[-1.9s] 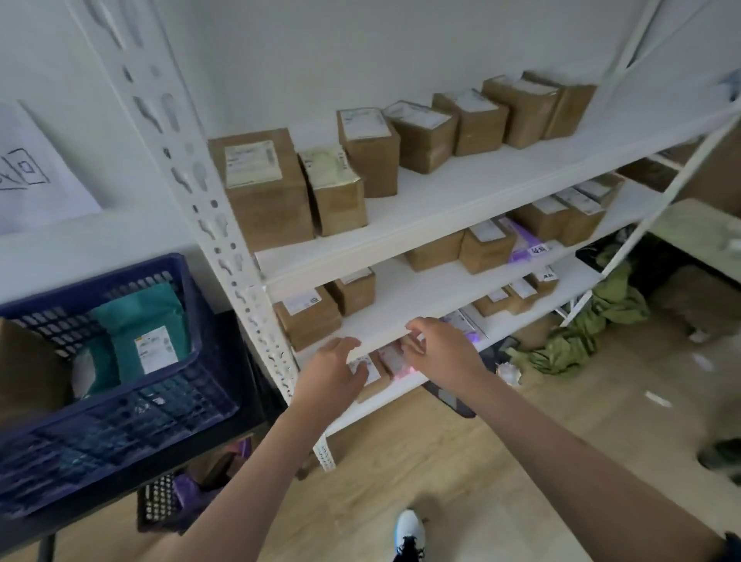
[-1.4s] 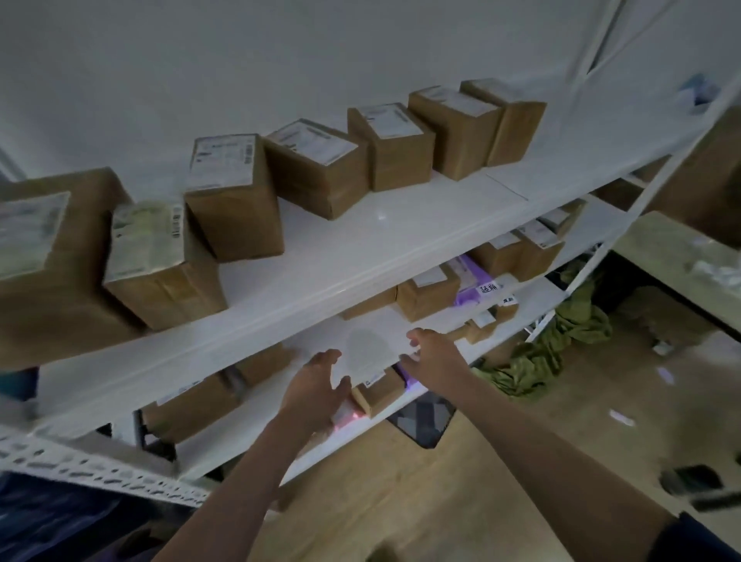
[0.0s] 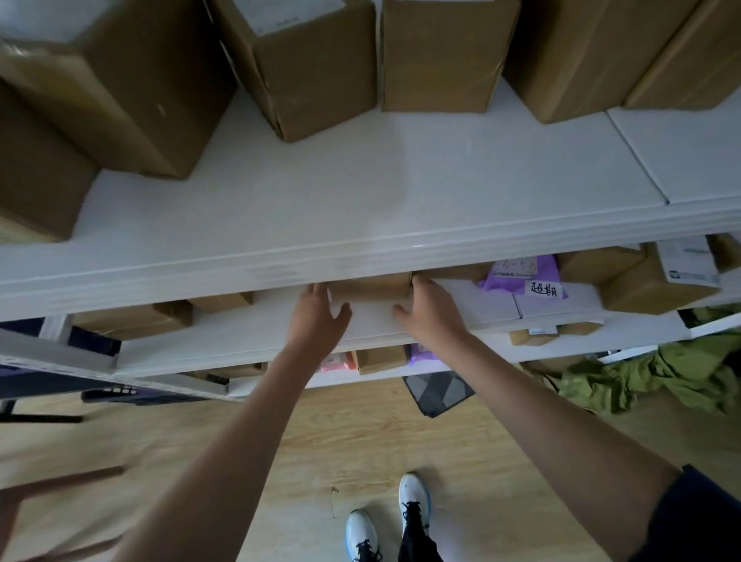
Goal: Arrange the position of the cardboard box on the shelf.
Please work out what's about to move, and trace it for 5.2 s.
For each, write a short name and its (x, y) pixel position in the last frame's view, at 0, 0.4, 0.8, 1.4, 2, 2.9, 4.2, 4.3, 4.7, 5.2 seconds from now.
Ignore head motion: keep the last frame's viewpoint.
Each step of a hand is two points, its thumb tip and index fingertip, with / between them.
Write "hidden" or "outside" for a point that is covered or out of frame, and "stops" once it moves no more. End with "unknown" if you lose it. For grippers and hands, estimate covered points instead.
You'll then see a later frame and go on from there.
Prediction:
large cardboard box with white label: (369, 287) (367, 312) (369, 306) (361, 310) (310, 315) (323, 316) (305, 315) (305, 315) (309, 323) (316, 351)
left hand: (347, 307)/(329, 290) (352, 360)/(332, 315) (356, 344)/(328, 290) (328, 358)/(315, 300) (288, 369)/(270, 324) (316, 364)/(308, 324) (291, 360)/(277, 323) (295, 357)/(276, 314) (308, 377)/(283, 330) (311, 424)/(285, 361)
right hand: (397, 304)/(409, 290) (396, 356)/(405, 320) (390, 342)/(402, 296) (403, 358)/(408, 336) (337, 351)/(344, 330) (355, 349)/(358, 317) (352, 346)/(360, 309) (345, 348)/(351, 311) (338, 367)/(353, 315) (351, 417)/(372, 351)

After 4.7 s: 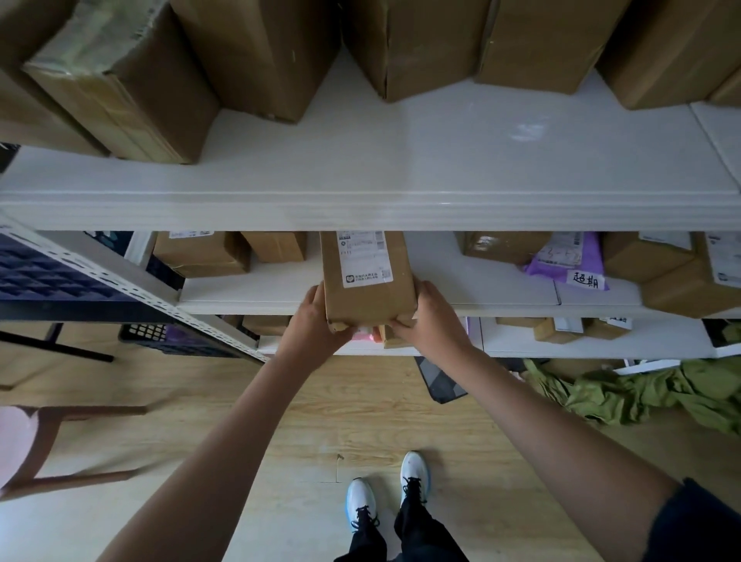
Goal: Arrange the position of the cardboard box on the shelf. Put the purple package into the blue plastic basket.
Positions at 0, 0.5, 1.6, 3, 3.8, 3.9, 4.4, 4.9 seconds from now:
large cardboard box with white label: (367, 278) (379, 299) (369, 278) (367, 261) stops
medium cardboard box with white label: (504, 246) (504, 246) (504, 246) (504, 246) (494, 273) (491, 277) (487, 288) (503, 275)
left hand: (357, 329)/(338, 284) (361, 367)/(344, 307) (352, 335)/(340, 290) (472, 289)/(462, 260) (468, 308)/(456, 265) (467, 323)/(453, 281) (466, 348)/(446, 292) (484, 323)/(465, 272)
right hand: (385, 324)/(403, 279) (399, 365)/(425, 309) (385, 331)/(405, 284) (526, 278)/(542, 254) (512, 306)/(521, 274) (509, 317)/(519, 284) (499, 343)/(512, 319) (511, 318)/(521, 290)

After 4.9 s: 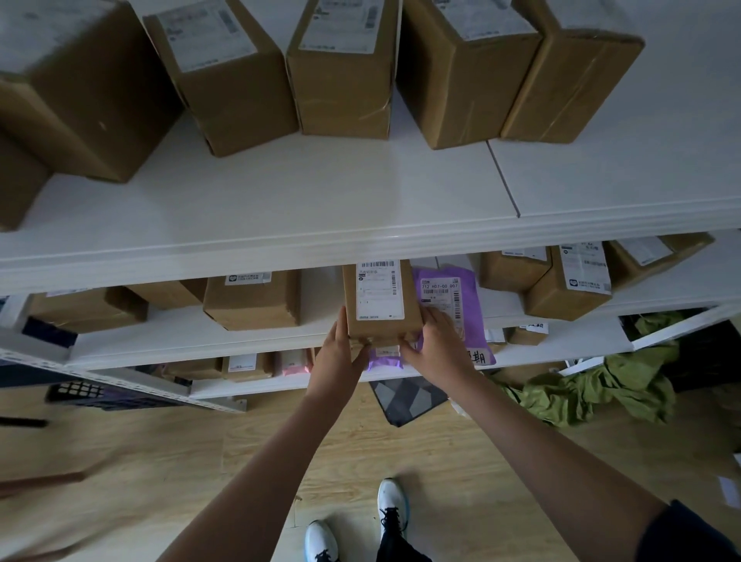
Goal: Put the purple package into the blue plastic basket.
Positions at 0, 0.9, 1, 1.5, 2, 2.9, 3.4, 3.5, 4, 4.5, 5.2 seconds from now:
medium cardboard box with white label: (381, 300) (362, 317) (358, 323) (356, 324) (351, 294) (345, 286) (345, 286) (345, 286) (345, 286) (345, 286) hidden
purple package: (450, 309) (450, 309) (450, 309) (450, 309) (450, 309) (464, 301) (465, 294) (465, 296) (389, 355) (87, 522) outside
left hand: (371, 348)/(348, 301) (350, 380)/(324, 324) (344, 391)/(319, 335) (344, 392)/(320, 339) (331, 322)/(322, 308) (419, 306)/(418, 310) (423, 307)/(424, 292) (424, 315)/(423, 295) (359, 383)/(358, 360) (98, 559)/(90, 525) outside
right hand: (397, 340)/(408, 312) (382, 371)/(395, 330) (379, 380)/(393, 338) (377, 382)/(390, 342) (369, 314)/(380, 290) (486, 311)/(496, 314) (465, 306)/(476, 307) (470, 311)/(477, 312) (413, 369)/(418, 362) (167, 493)/(186, 470) outside

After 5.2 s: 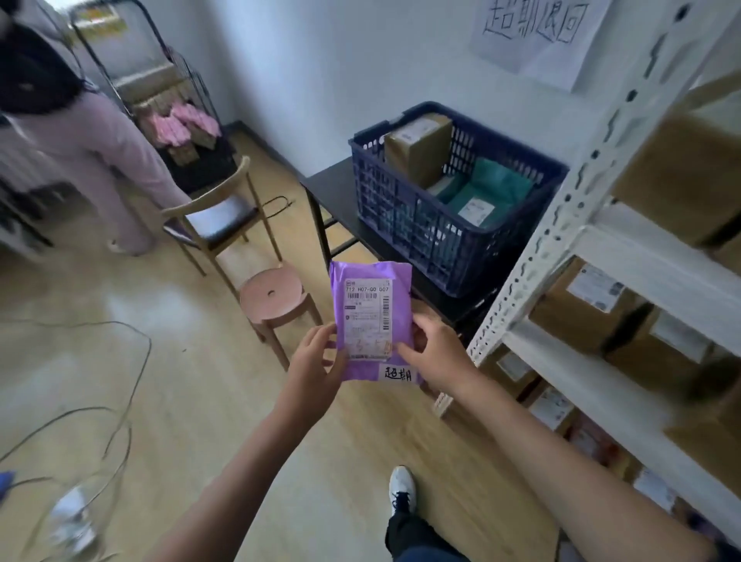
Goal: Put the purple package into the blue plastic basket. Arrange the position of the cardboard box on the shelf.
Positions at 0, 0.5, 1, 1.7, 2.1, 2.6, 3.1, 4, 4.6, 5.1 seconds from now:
purple package: (372, 320) (369, 191) (411, 140) (460, 197) (462, 207) (461, 203) (461, 203) (461, 203) hidden hidden
left hand: (346, 349)/(345, 326) (349, 209)/(350, 195) (391, 146)/(396, 137) (443, 193)/(447, 196) (448, 200)/(446, 203) (437, 168)/(444, 167) (405, 170)/(417, 165) (461, 294)/(475, 286) outside outside
right hand: (397, 347)/(401, 328) (383, 211)/(388, 204) (415, 159)/(422, 157) (462, 211)/(468, 214) (463, 217)/(473, 221) (464, 197)/(477, 195) (436, 187)/(453, 182) (535, 366)/(565, 361) outside outside

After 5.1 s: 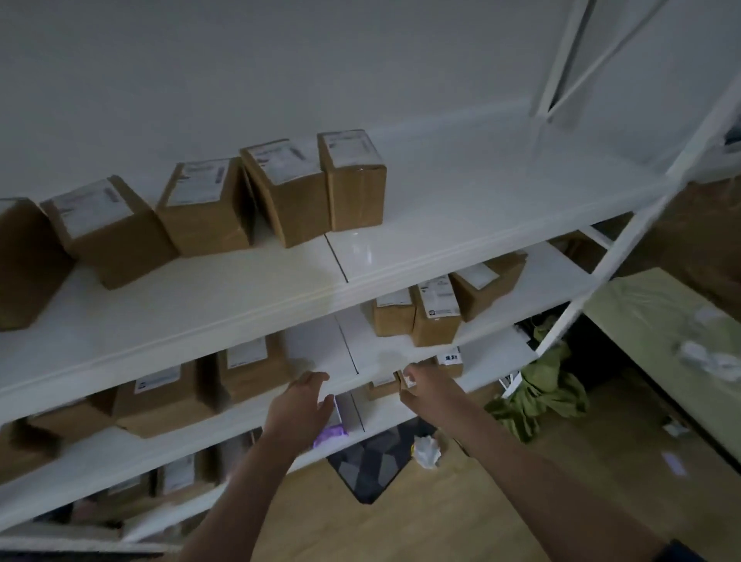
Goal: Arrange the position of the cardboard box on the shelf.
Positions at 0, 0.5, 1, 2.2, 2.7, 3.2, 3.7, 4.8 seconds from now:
small cardboard box with white label: (393, 313) (393, 313) (396, 319) (410, 345) (347, 343) (345, 335) stops
left hand: (330, 391)/(327, 370) (366, 340)/(359, 324) (387, 328)/(375, 319) (420, 391)/(395, 361) (349, 371)/(331, 347) (337, 379)/(326, 368) (415, 371)/(403, 360) (403, 321)/(397, 305)
right hand: (401, 389)/(404, 375) (409, 339)/(418, 339) (406, 320)/(408, 308) (433, 383)/(425, 347) (361, 362)/(360, 336) (371, 357)/(367, 330) (462, 340)/(454, 320) (438, 305)/(439, 298)

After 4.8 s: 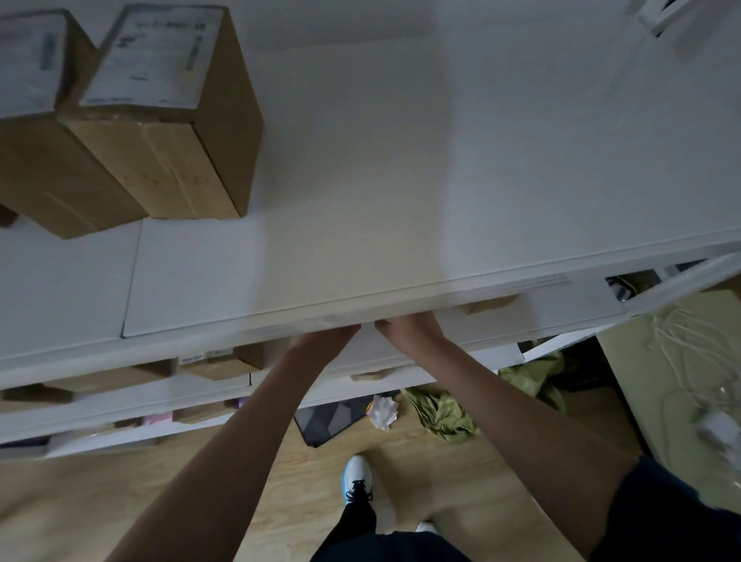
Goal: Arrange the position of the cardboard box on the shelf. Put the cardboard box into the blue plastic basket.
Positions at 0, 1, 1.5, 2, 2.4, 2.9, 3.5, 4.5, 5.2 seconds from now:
narrow cardboard box with white label: hidden (416, 381) (357, 358) (294, 342) (289, 332) stops
small taped cardboard box with white label: (437, 300) (437, 300) (437, 300) (437, 300) (437, 300) (437, 300) (437, 300) (478, 365) (490, 396)
left hand: (331, 324)/(329, 299) (415, 436)/(385, 390) (359, 407)/(336, 366) (290, 357)/(269, 328) (275, 386)/(262, 360) (408, 425)/(392, 393) (423, 332)/(397, 296) (467, 420)/(450, 385) (479, 453)/(462, 401)
right hand: (375, 320)/(383, 306) (437, 431)/(434, 385) (376, 397)/(375, 363) (314, 354)/(321, 329) (333, 371)/(335, 332) (474, 395)/(475, 374) (466, 318)/(476, 290) (506, 415)/(503, 385) (515, 446)/(511, 414)

